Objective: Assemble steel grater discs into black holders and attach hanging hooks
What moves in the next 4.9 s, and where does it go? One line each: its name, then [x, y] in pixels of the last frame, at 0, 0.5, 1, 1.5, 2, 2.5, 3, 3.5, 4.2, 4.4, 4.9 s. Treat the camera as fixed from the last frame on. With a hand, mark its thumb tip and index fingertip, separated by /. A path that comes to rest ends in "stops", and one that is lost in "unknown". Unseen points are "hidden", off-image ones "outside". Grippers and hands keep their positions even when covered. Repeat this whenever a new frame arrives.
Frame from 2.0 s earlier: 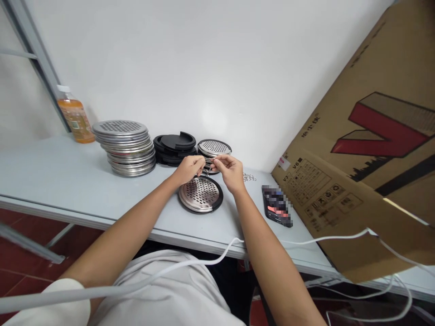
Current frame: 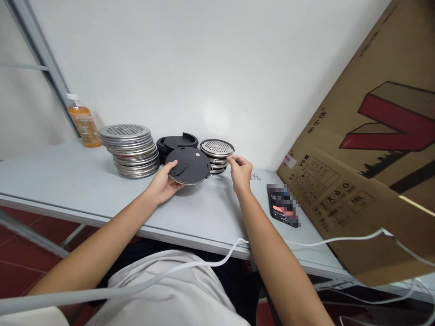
black holder with steel grater disc: [188, 166] [187, 163] [185, 169] [189, 179] [189, 193] stops
small metal hanging hook: [227, 158] [220, 156] [204, 168] [201, 188] [197, 201] [191, 208] stops
left hand: [178, 163]/[182, 162] [186, 172]/[183, 167] [181, 169]/[183, 167] [188, 179]/[191, 178] [185, 199]/[177, 187] [186, 211]/[192, 207] [188, 210]/[193, 209] [193, 215]/[202, 196] [192, 214]/[202, 198] [192, 214]/[202, 201] [191, 213]/[202, 202]
right hand: [228, 157]/[227, 159] [218, 156]/[220, 155] [206, 167]/[207, 165] [202, 183]/[203, 181] [201, 204]/[201, 206] [191, 207]/[194, 210] [198, 210]/[193, 212] stops

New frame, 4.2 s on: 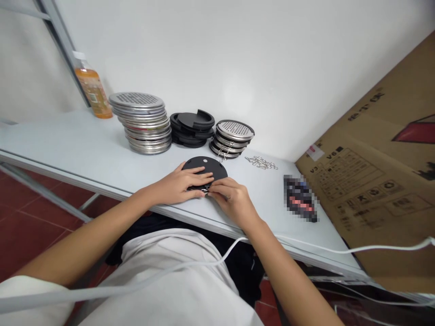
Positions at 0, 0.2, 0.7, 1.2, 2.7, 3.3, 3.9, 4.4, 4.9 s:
left hand: [206, 195]/[217, 181] [206, 196]/[217, 183] [205, 195]/[216, 185] [205, 195]/[215, 184] [207, 193]/[216, 181] [208, 186]/[217, 183] stops

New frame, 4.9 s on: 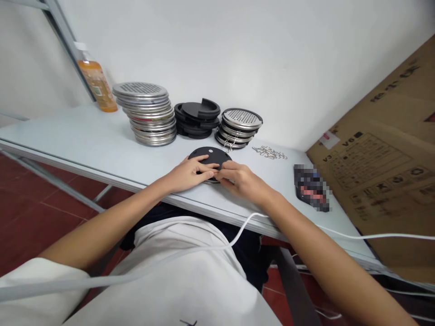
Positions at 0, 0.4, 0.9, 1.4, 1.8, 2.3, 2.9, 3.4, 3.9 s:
black holder with steel grater disc: [209, 162] [209, 162] [209, 161] [210, 162] [210, 162] [209, 163] [210, 164] [227, 163] [265, 152]
small metal hanging hook: [215, 175] [215, 174] [213, 174] [218, 177] [222, 179] [214, 185] [212, 184] [220, 162] [242, 144]
left hand: [215, 174]/[221, 175] [214, 174]/[220, 177] [214, 175]/[221, 175] [215, 175]/[221, 172] [214, 179]/[221, 169] [213, 179]/[221, 170] [214, 191]/[218, 174] [223, 152]/[225, 161] [238, 148]/[244, 148]
right hand: [219, 177]/[215, 183] [219, 178]/[215, 184] [217, 177]/[215, 181] [226, 179]/[225, 183] [227, 186]/[223, 176] [228, 189]/[229, 196] [233, 179]/[230, 187] [238, 175]/[243, 155] [228, 186]/[294, 138]

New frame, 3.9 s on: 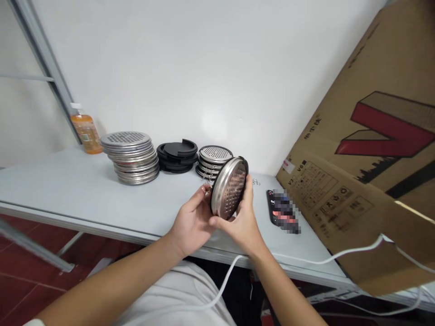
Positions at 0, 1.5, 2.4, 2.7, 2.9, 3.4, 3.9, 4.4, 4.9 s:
black holder with steel grater disc: [230, 188] [217, 140] [216, 148] stops
left hand: [208, 187]/[212, 187] [216, 143]/[214, 152] [220, 158]/[217, 167] [211, 170]/[203, 175] [204, 157]/[203, 154] [215, 158]/[214, 149] [214, 154]/[213, 149] [213, 154]/[214, 150] [220, 159]/[215, 144]
right hand: [203, 222]/[251, 175] [227, 148]/[222, 133] [224, 156]/[223, 148] [223, 158]/[222, 148] [223, 158]/[222, 147] [222, 158]/[223, 148] [223, 155]/[223, 145] [223, 156]/[225, 145] [226, 154]/[228, 140]

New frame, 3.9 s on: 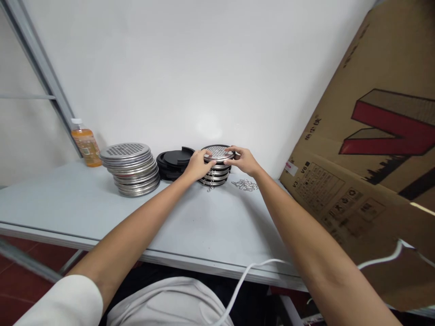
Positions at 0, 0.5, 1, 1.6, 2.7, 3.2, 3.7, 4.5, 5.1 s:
perforated steel grater lid: [125, 150] [125, 150] [125, 150] [125, 150] [126, 151] [149, 146] [216, 217] [162, 215] [166, 210]
round gold metal tray: hidden hidden hidden hidden hidden hidden [216, 232] [212, 217] [212, 217]
left hand: [214, 162]/[212, 157] [212, 162]/[213, 158] [220, 166]/[214, 152] [223, 164]/[213, 149] [140, 159]/[137, 141] [152, 164]/[162, 133] [214, 247]/[231, 207] [160, 244]/[175, 197] [176, 229]/[181, 193]
right hand: [223, 163]/[223, 152] [223, 164]/[224, 151] [226, 161]/[227, 146] [246, 186]/[244, 182] [236, 191]/[239, 191] [235, 194]/[233, 192] [215, 196]/[213, 180] [217, 215]/[215, 215] [218, 216]/[218, 221]

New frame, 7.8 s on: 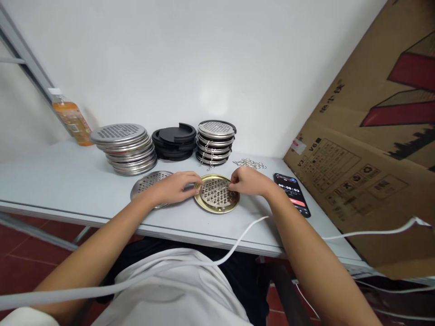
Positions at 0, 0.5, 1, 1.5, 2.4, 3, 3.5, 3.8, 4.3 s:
round gold metal tray: [217, 194] [215, 194] [209, 194] [205, 194] stops
small spiked metal insert disc: [218, 192] [235, 185] [247, 189] [244, 191] [242, 193] [240, 186] [238, 181] stops
left hand: [201, 191]/[206, 186] [203, 190]/[209, 184] [194, 187]/[199, 184] [186, 211]/[196, 176] [197, 168]/[197, 169] [193, 172]/[193, 173] [186, 162]/[187, 162] [185, 157]/[179, 162] [176, 188]/[183, 168]
right hand: [232, 186]/[235, 190] [247, 177]/[248, 178] [259, 183]/[260, 183] [244, 185]/[244, 177] [249, 204]/[238, 175] [243, 200]/[238, 177] [239, 190]/[235, 170] [252, 167]/[252, 167] [240, 197]/[235, 166]

